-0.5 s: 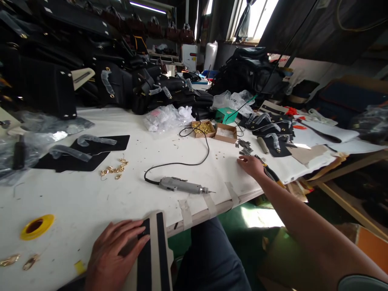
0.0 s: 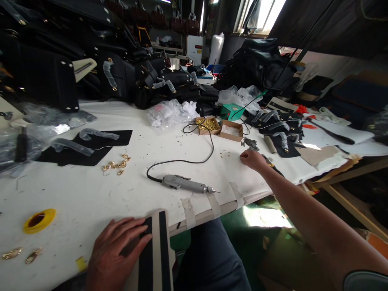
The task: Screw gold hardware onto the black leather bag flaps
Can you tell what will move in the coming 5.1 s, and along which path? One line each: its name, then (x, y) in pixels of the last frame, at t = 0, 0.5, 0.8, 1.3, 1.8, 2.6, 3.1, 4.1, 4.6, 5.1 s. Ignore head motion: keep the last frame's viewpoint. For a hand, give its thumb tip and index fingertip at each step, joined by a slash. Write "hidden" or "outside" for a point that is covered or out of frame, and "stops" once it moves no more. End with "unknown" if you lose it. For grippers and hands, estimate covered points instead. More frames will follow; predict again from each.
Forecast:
black leather bag flap with beige striped back: (153, 259) (151, 265) (151, 263) (151, 263) (151, 263) (152, 260) (151, 262) (150, 265) outside outside
right hand: (243, 160)/(241, 159) (244, 161)/(244, 161) (236, 158)/(234, 155) (230, 157)/(228, 157) (231, 155)/(230, 157) (236, 155)/(237, 158) (245, 153)/(243, 153) (231, 155)/(235, 157) (235, 160)/(236, 161) unknown

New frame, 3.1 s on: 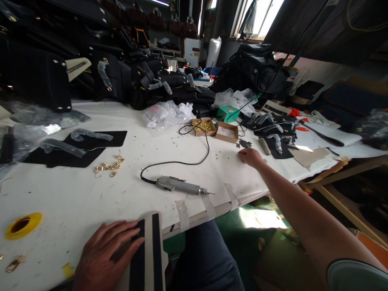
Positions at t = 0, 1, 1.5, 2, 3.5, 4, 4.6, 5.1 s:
black leather bag flap with beige striped back: (143, 266) (142, 270) outside outside outside outside outside outside
right hand: (241, 155)/(239, 155) (227, 156)/(231, 159) (231, 162)/(232, 162) unknown

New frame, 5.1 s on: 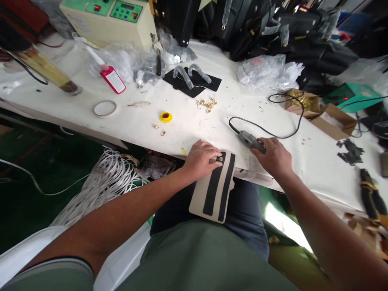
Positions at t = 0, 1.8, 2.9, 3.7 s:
grey electric screwdriver: (258, 145) hidden (256, 136) (252, 141)

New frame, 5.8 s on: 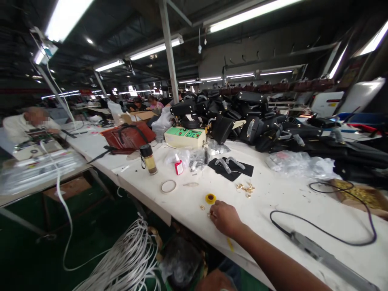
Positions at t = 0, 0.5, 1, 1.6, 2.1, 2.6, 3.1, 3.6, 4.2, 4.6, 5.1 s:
gold metal handle fitting: (210, 214) (225, 223) (248, 237) outside outside outside outside outside outside outside outside
right hand: (213, 215)/(212, 216) (212, 217)/(211, 217) (249, 242)/(250, 243) outside outside outside outside outside outside outside outside

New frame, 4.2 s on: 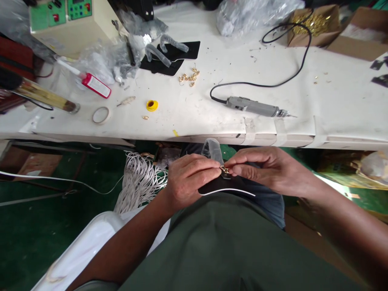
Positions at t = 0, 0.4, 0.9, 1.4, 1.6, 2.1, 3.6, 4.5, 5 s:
black leather bag flap with beige striped back: (224, 185) (228, 193) (229, 195) (230, 193) (230, 191) (227, 183) (205, 151) (204, 153) (202, 153)
gold metal handle fitting: (225, 170) (229, 172) (231, 175) (231, 175) (230, 174) (226, 169) hidden hidden hidden
left hand: (222, 183)/(225, 175) (221, 186)/(227, 183) (222, 186)/(227, 185) (224, 185)/(230, 183) (228, 188)/(232, 181) (224, 181)/(228, 177) (214, 130)/(214, 126) (213, 131)/(209, 128) (213, 131)/(214, 126)
right hand: (236, 177)/(225, 172) (235, 182)/(232, 178) (236, 181)/(232, 178) (236, 182)/(232, 181) (234, 180)/(231, 182) (226, 176)/(225, 175) (218, 127)/(224, 131) (215, 126)/(223, 128) (216, 126)/(220, 128)

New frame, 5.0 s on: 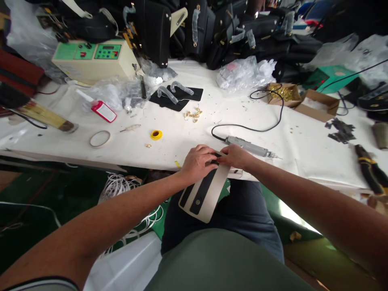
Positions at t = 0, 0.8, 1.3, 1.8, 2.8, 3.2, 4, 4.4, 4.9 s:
grey electric screwdriver: (250, 147) (250, 147) (250, 147) (250, 147) (250, 147) (250, 147) (250, 147) (248, 147) (256, 127)
right hand: (218, 161)/(221, 163) (289, 138)/(287, 138) (300, 133)/(298, 133) (304, 132)/(303, 133) (216, 161)/(217, 164) (215, 161)/(218, 163) (215, 159)/(218, 163) (243, 151)/(248, 142) (246, 127)/(240, 134)

